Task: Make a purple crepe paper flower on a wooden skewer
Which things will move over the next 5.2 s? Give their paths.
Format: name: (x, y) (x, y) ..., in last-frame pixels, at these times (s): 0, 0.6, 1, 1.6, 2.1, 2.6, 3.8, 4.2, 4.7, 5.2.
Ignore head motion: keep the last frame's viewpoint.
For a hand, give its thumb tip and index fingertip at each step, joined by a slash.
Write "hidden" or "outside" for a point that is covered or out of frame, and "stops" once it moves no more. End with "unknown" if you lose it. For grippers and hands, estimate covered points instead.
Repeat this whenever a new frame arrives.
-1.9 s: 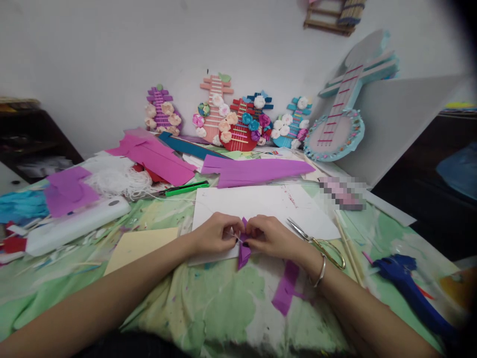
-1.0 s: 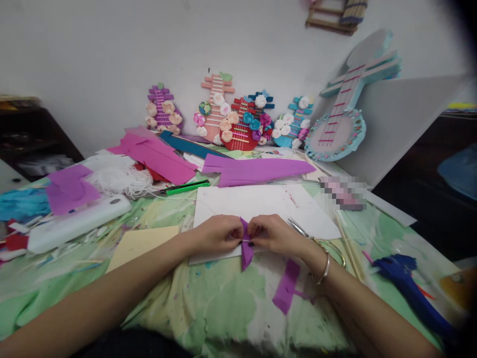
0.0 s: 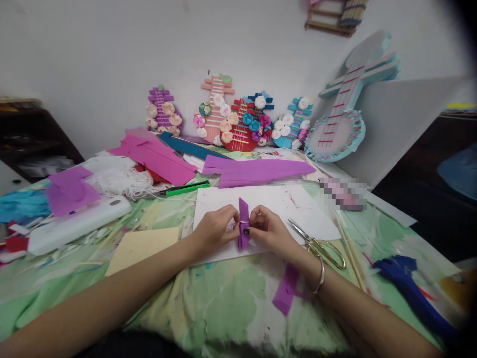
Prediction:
pleated purple crepe paper: (244, 223) (245, 224) (244, 223) (244, 224) (246, 233) (245, 231) (245, 232) (242, 237) (240, 242) (241, 242)
left hand: (238, 225)/(237, 225) (238, 227)/(239, 226) (239, 224)/(239, 224) (243, 226)/(243, 227) (239, 232)/(243, 233) (245, 226)/(243, 231) (242, 219)/(242, 218) (244, 217)/(243, 217) (242, 214)/(242, 215) (246, 223)/(244, 219)
right hand: (245, 229)/(252, 223) (243, 234)/(253, 214) (252, 230)/(245, 214) (249, 230)/(245, 225) (251, 237)/(246, 234) (246, 229)/(244, 229) (247, 226)/(244, 225) (245, 228)/(245, 225) (239, 232)/(241, 231) (244, 231)/(244, 232)

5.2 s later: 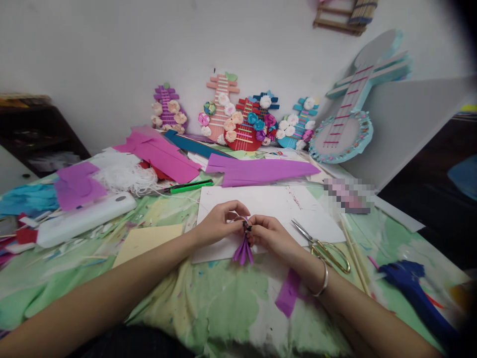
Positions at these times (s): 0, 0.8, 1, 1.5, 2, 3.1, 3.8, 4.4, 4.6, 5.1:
pleated purple crepe paper: (244, 242) (248, 238) (248, 237) (250, 234) (252, 232) (253, 235) (246, 225) (249, 229) stops
short white string: (243, 219) (247, 225) (248, 227) (245, 226) (246, 222) (245, 221) (247, 220) stops
left hand: (250, 223)/(249, 218) (250, 232)/(251, 222) (250, 232)/(252, 221) (246, 232)/(250, 219) (250, 224)/(247, 215) (247, 222)/(243, 211) (241, 221)/(241, 215) (244, 222)/(242, 217) (242, 222)/(241, 216) (239, 221)/(236, 214)
right hand: (248, 231)/(248, 232) (251, 234)/(252, 230) (249, 233)/(253, 230) (256, 225)/(251, 229) (255, 222)/(249, 224) (255, 223)/(247, 227) (253, 224)/(255, 223) (251, 228)/(257, 225) (252, 228)/(258, 224) (257, 228)/(263, 222)

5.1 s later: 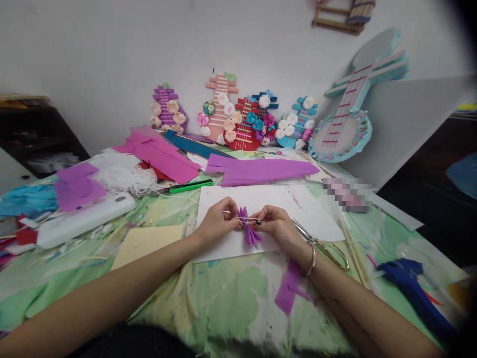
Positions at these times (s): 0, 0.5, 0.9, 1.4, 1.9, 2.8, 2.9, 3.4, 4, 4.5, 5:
short white string: (248, 219) (247, 221) (248, 217) (249, 219) (245, 228) (245, 221) (245, 222) (245, 221) hidden hidden hidden
left hand: (238, 221)/(235, 213) (240, 223)/(238, 215) (246, 222)/(241, 216) (248, 224)/(243, 219) (243, 229)/(241, 221) (242, 221)/(242, 215) (242, 221)/(242, 216) (248, 223)/(242, 217) (246, 226)/(249, 218) (245, 227)/(248, 224) (246, 225)/(247, 228)
right hand: (256, 227)/(263, 222) (253, 223)/(259, 220) (251, 220)/(257, 219) (250, 221)/(255, 220) (249, 221)/(254, 219) (249, 223)/(247, 221) (251, 221)/(249, 218) (248, 228)/(248, 226) stops

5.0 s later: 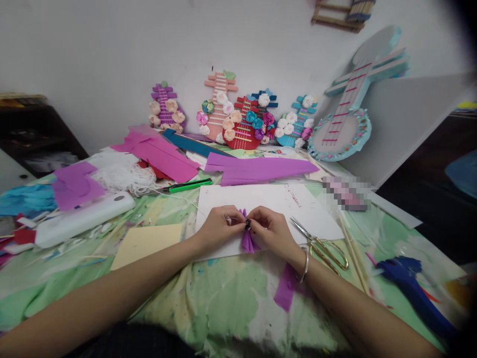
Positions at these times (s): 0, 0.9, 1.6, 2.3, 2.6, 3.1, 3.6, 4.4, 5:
pleated purple crepe paper: (247, 233) (249, 230) (241, 229) (246, 232) (246, 232) (246, 231) (245, 229) (245, 221) (245, 221)
left hand: (245, 224)/(246, 227) (246, 224)/(243, 224) (244, 221)/(249, 221) (241, 222)/(244, 223) (242, 223)/(244, 224) (242, 220)/(243, 222) (243, 222)/(244, 224) (235, 212)/(229, 218) (232, 217)/(224, 219)

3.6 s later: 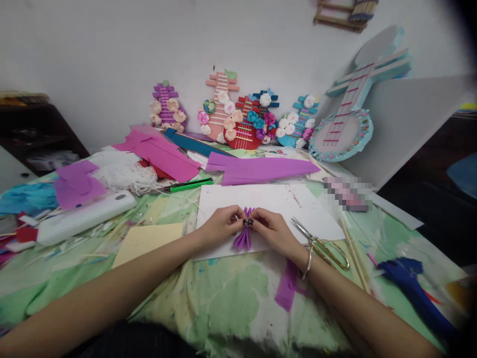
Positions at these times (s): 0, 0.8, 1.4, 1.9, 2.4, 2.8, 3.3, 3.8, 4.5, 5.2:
pleated purple crepe paper: (246, 229) (246, 221) (246, 221) (247, 221) (247, 226) (250, 226) (250, 228) (251, 225) (248, 222) (247, 219)
left hand: (244, 221)/(245, 223) (236, 212)/(230, 217) (233, 217)/(225, 218) (233, 214)/(229, 214) (243, 225)/(239, 224) (242, 222)/(240, 228) (240, 224)/(239, 229) (242, 222)/(240, 228) (239, 227)/(244, 205) (235, 218)/(245, 215)

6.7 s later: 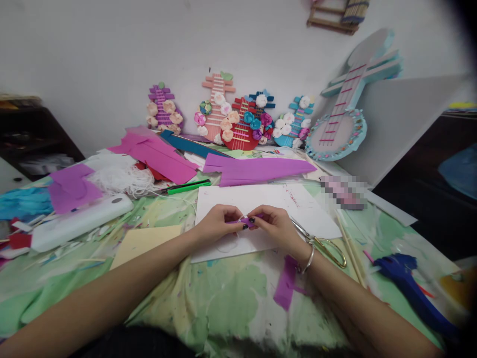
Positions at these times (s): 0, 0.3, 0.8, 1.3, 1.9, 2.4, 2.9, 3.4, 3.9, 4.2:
pleated purple crepe paper: (247, 222) (247, 216) (235, 204) (231, 200) (232, 201) (233, 203) (234, 203) (233, 203) (237, 207) (245, 217)
short white string: (244, 220) (236, 228) (232, 208) (231, 207) (234, 206) (236, 207) (237, 206) (237, 207) (241, 210) (245, 219)
gold-handled scissors: (316, 241) (316, 241) (314, 246) (294, 210) (268, 218) (266, 221) (265, 221) (266, 218) (271, 215) (263, 219)
left hand: (246, 226)/(245, 226) (245, 221)/(241, 220) (244, 217)/(240, 212) (230, 199)/(237, 193) (235, 199)/(233, 196) (237, 202)/(235, 199) (238, 202)/(236, 200) (237, 201)/(235, 199) (241, 206)/(238, 203) (247, 219)/(243, 215)
right hand: (253, 219)/(248, 219) (268, 210)/(264, 208) (321, 247)/(313, 239) (293, 214)/(287, 206) (258, 225)/(270, 223) (254, 230)/(267, 226) (254, 230)/(268, 227) (255, 227)/(270, 226) (257, 214)/(263, 220) (251, 222)/(252, 220)

